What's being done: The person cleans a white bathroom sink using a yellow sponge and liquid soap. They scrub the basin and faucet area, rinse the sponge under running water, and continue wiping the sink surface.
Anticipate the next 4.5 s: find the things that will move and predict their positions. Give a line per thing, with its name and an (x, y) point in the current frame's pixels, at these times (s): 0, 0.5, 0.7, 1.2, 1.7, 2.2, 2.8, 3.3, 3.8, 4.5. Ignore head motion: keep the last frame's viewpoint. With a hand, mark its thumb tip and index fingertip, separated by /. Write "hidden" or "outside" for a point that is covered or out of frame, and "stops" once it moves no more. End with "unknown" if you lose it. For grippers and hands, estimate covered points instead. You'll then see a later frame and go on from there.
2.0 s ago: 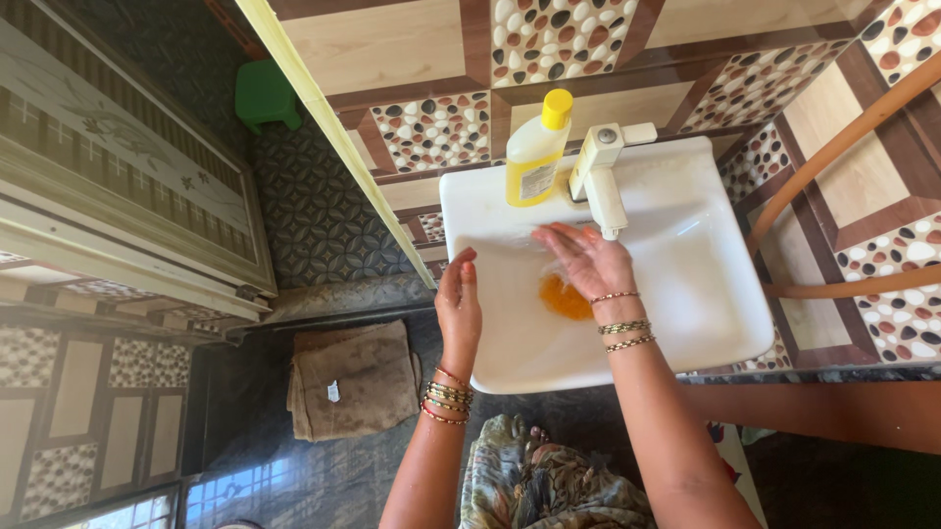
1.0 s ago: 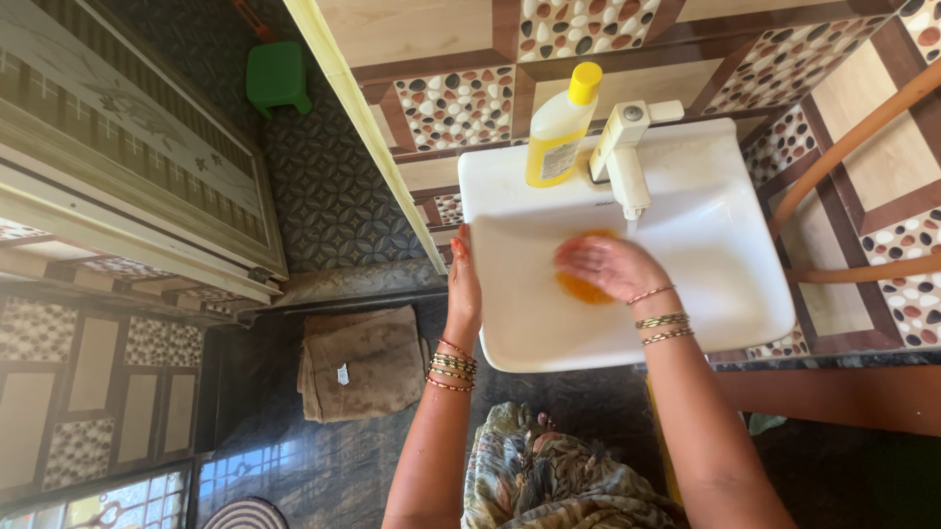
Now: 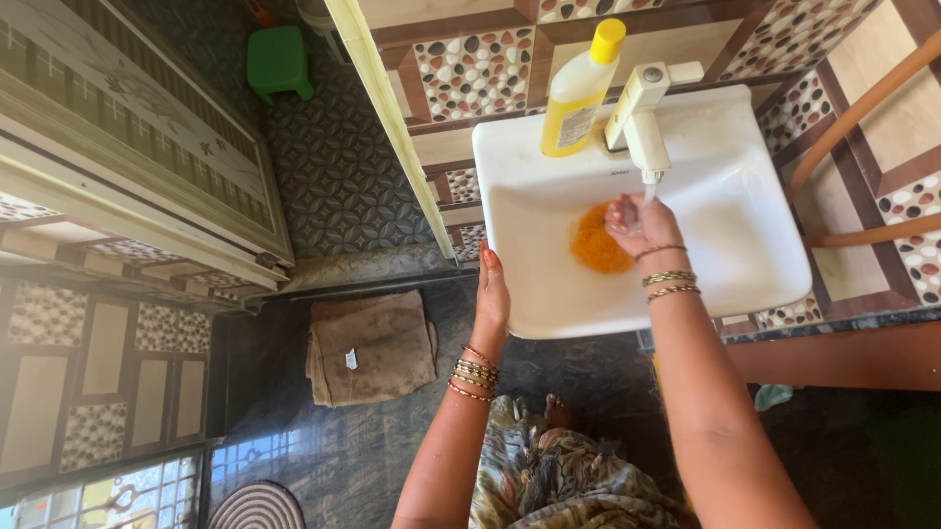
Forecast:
left hand: (490, 251)/(485, 242) (501, 274)/(509, 266) (514, 277)/(500, 270) (552, 235)/(563, 229) (675, 169)/(667, 196) (609, 189)/(604, 196) (637, 196)/(633, 195) (624, 200)/(622, 200) (627, 217)/(626, 224) (638, 187)/(637, 189)
right hand: (627, 198)/(624, 203) (626, 280)/(620, 297) (648, 236)/(637, 247) (622, 200)/(617, 206) (748, 257)/(740, 263) (626, 184)/(618, 189) (761, 235)/(756, 240) (642, 211)/(630, 222) (659, 249)/(665, 268) (667, 185)/(656, 189)

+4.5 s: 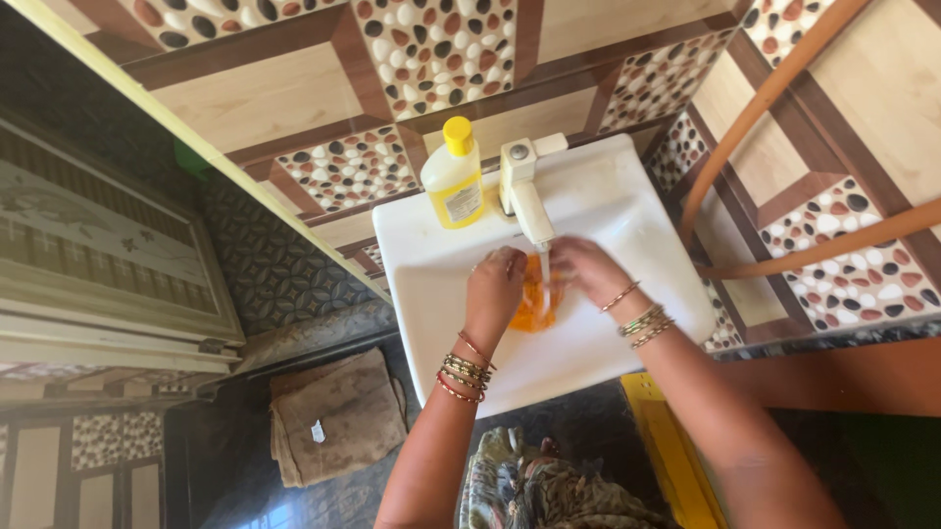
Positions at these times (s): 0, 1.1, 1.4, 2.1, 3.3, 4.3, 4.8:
yellow liquid soap bottle: (453, 182) (453, 182) (453, 182) (448, 180) (313, 189) (422, 169) (429, 181)
yellow bottle cap: (459, 135) (459, 135) (459, 135) (454, 139) (296, 158) (425, 128) (430, 135)
left hand: (520, 257)/(521, 258) (558, 264)/(562, 273) (546, 270)/(544, 269) (467, 206)/(417, 181) (329, 206)/(305, 180) (433, 194)/(405, 173) (527, 260)/(533, 267)
right hand: (556, 243)/(548, 248) (574, 180)/(567, 176) (597, 157)/(592, 155) (544, 266)/(539, 277) (411, 231)/(437, 195) (538, 223)/(523, 212) (586, 216)/(578, 208)

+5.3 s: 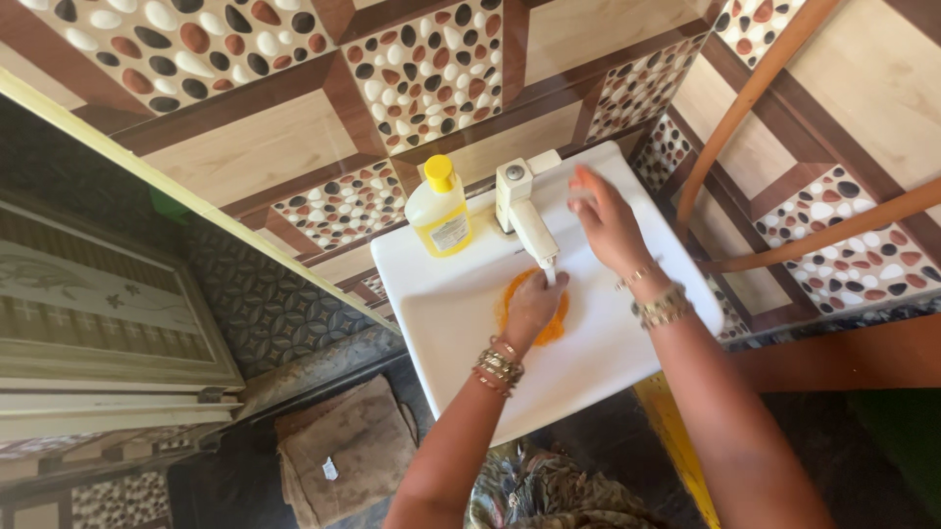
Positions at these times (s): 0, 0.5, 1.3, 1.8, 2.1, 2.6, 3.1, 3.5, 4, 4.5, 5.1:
yellow liquid soap bottle: (438, 215) (438, 215) (438, 215) (438, 215) (438, 215) (438, 215) (438, 215) (438, 215) (438, 215) (445, 208) (476, 316)
yellow bottle cap: (438, 173) (438, 173) (438, 173) (438, 173) (438, 173) (438, 173) (438, 173) (438, 173) (438, 173) (449, 175) (517, 305)
orange-yellow scrub sponge: (534, 309) (534, 309) (548, 309) (556, 305) (577, 301) (563, 308) (592, 291) (607, 269) (593, 267) (594, 283) (565, 311)
white faucet handle: (538, 165) (549, 182) (532, 195) stops
left hand: (567, 276)/(553, 285) (540, 317)/(534, 305) (539, 298)/(536, 295) (540, 290)/(539, 300) (540, 305)/(539, 300) (537, 299)/(547, 304) (523, 296)/(534, 296) (502, 297)/(507, 297) (473, 281)/(447, 264) (467, 232)/(431, 206) (471, 330)/(463, 301)
right hand: (580, 205)/(577, 176) (574, 190)/(560, 175) (564, 315)/(571, 274) (542, 321)/(559, 268) (574, 306)/(579, 268) (551, 321)/(557, 275) (595, 294)/(592, 268) (613, 276)/(613, 257) (590, 283)/(596, 250) (587, 324)/(577, 268) (548, 294)/(554, 290)

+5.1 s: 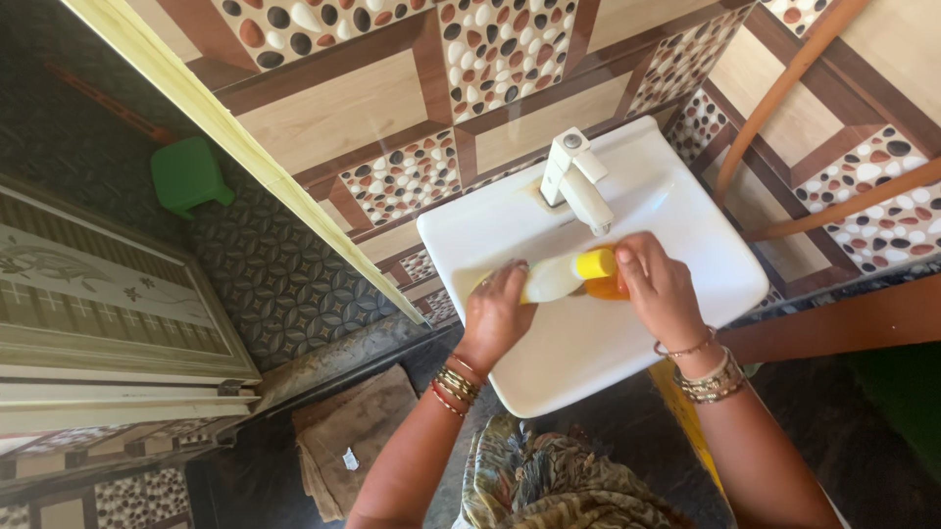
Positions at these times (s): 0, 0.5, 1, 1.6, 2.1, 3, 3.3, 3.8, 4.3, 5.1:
yellow liquid soap bottle: (538, 282) (548, 288) (550, 280) (555, 282) (548, 276) (476, 299) (447, 310) (426, 306) (416, 303) (421, 309)
yellow bottle cap: (595, 263) (593, 262) (597, 251) (645, 238) (630, 174) (605, 170) stops
orange-yellow scrub sponge: (607, 282) (607, 282) (607, 282) (607, 282) (607, 282) (589, 319) (557, 292) (544, 297) (543, 300) (506, 315)
left hand: (530, 297)/(525, 267) (539, 308)/(533, 279) (545, 302)/(537, 266) (551, 308)/(541, 271) (557, 301)/(534, 265) (469, 313)/(475, 274) (446, 316)/(460, 286) (432, 313)/(444, 282) (430, 314)/(438, 284) (418, 314)/(432, 286)
right hand: (615, 255)/(615, 254) (584, 258)/(597, 248) (605, 267)/(607, 237) (642, 255)/(646, 226) (616, 192)/(622, 162) (597, 320)/(583, 293) (579, 276)/(559, 274) (564, 281)/(548, 274) (553, 295)/(550, 271) (514, 323)/(504, 287)

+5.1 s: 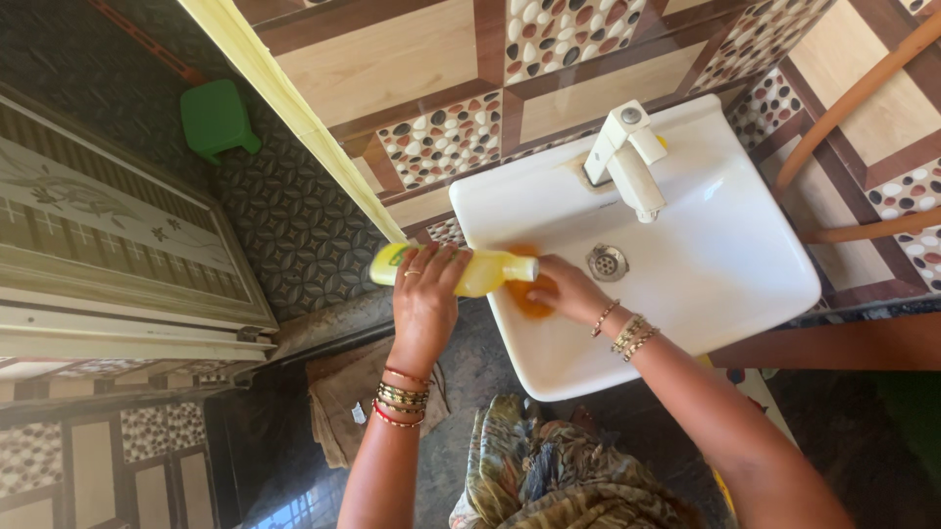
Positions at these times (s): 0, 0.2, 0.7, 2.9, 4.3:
yellow liquid soap bottle: (450, 270) (450, 254) (430, 241) (468, 172) (477, 170)
orange-yellow scrub sponge: (529, 288) (557, 322) (589, 272) (716, 221) (643, 299)
left hand: (444, 276)/(462, 248) (453, 268)/(436, 236) (454, 255)/(421, 231) (485, 193)/(451, 161) (504, 200)/(461, 179)
right hand: (535, 297)/(529, 260) (573, 337)/(556, 302) (579, 298)/(578, 269) (699, 262)/(700, 219) (653, 305)/(648, 277)

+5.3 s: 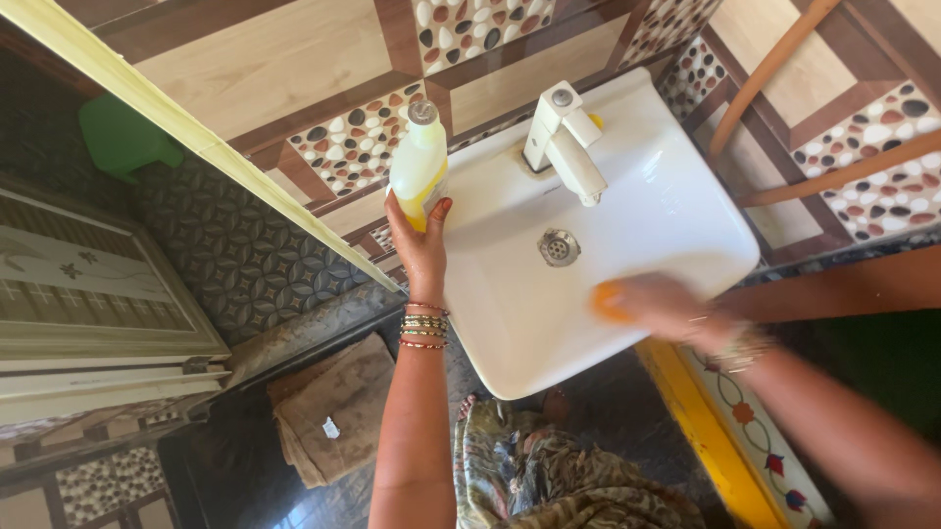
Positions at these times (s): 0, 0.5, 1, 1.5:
orange-yellow scrub sponge: (617, 301) (661, 252) (458, 271) (459, 260)
right hand: (606, 306)/(602, 296) (641, 277)/(638, 262) (473, 292)/(472, 253) (453, 271)/(466, 254)

